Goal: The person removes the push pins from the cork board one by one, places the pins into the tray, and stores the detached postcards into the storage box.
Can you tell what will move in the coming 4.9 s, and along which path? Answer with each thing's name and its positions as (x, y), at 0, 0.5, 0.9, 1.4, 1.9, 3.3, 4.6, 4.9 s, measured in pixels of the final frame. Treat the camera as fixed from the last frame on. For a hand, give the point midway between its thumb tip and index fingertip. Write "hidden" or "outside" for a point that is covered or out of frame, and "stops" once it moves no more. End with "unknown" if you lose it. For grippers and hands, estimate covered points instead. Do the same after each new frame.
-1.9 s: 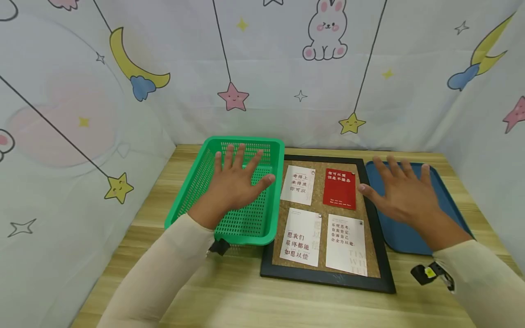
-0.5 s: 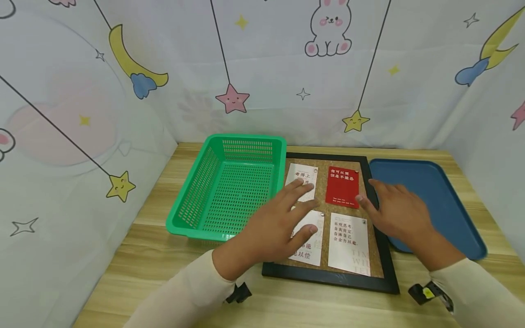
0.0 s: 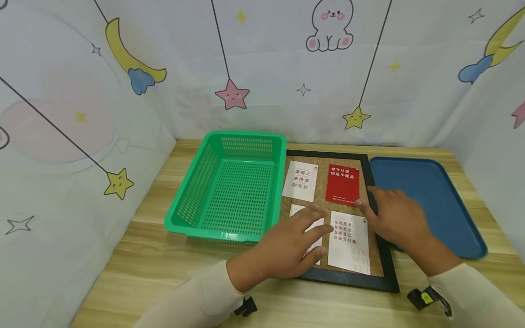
left hand: (323, 237) (329, 257) (330, 262) (329, 264) (328, 266) (326, 271) (325, 272) unknown
right hand: (357, 195) (357, 206) (355, 210) (354, 216) (356, 221) (358, 223) stops

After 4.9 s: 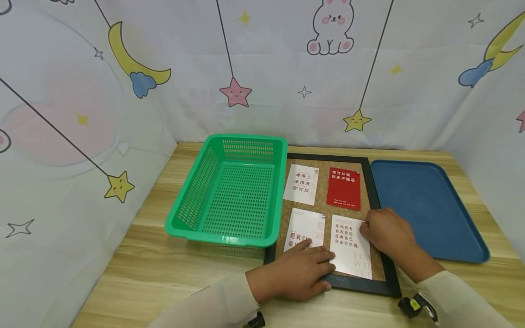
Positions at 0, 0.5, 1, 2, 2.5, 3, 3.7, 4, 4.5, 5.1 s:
right hand: (360, 229) (360, 229) (364, 229) (378, 220) (384, 218) (384, 218) (368, 220) (363, 224) stops

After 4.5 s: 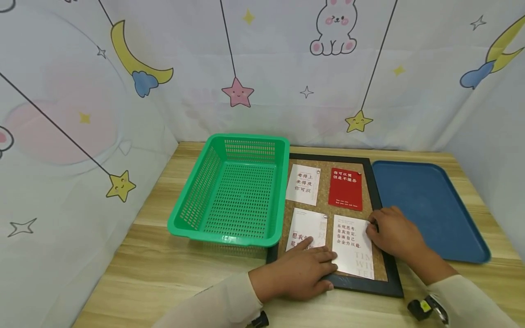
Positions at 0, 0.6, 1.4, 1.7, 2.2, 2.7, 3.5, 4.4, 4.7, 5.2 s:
right hand: (364, 224) (363, 222) (362, 238) stops

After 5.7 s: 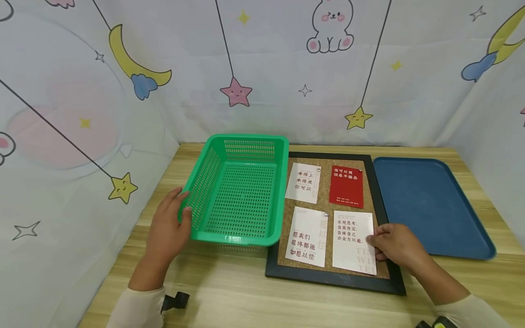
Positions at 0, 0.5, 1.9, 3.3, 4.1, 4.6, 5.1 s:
white postcard with four lines of red text: (354, 241) (354, 242) (354, 221) (314, 201) (283, 199) (270, 199) (264, 198)
left hand: (184, 199) (172, 202) (174, 208) stops
right hand: (363, 237) (363, 237) (364, 217) (325, 199) (294, 196) (282, 195) (275, 194)

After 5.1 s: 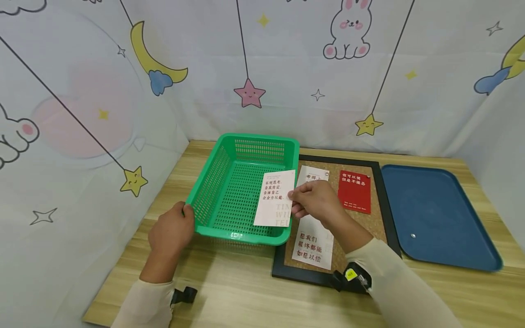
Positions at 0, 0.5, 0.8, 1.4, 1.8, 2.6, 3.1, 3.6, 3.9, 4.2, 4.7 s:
white postcard with four lines of red text: (275, 199) (267, 201) (267, 202) (262, 201) (257, 202) (252, 212) stops
right hand: (285, 195) (275, 197) (274, 198) (268, 196) (261, 197) (265, 202) (261, 196) (267, 188) (278, 183) (295, 180) (312, 185)

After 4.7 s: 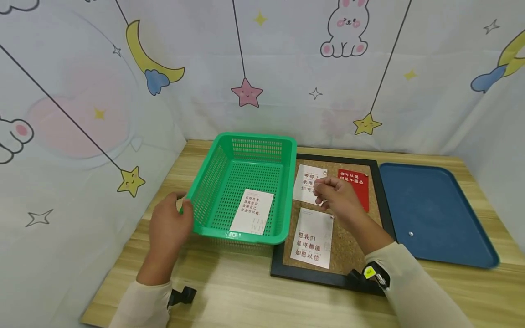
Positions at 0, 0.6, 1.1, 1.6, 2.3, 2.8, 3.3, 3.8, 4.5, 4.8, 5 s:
left hand: (184, 195) (231, 205) (265, 226) (292, 260) (305, 275) (303, 272) stops
right hand: (310, 184) (320, 190) (326, 191) (328, 195) (330, 203) (329, 211) (323, 217) stops

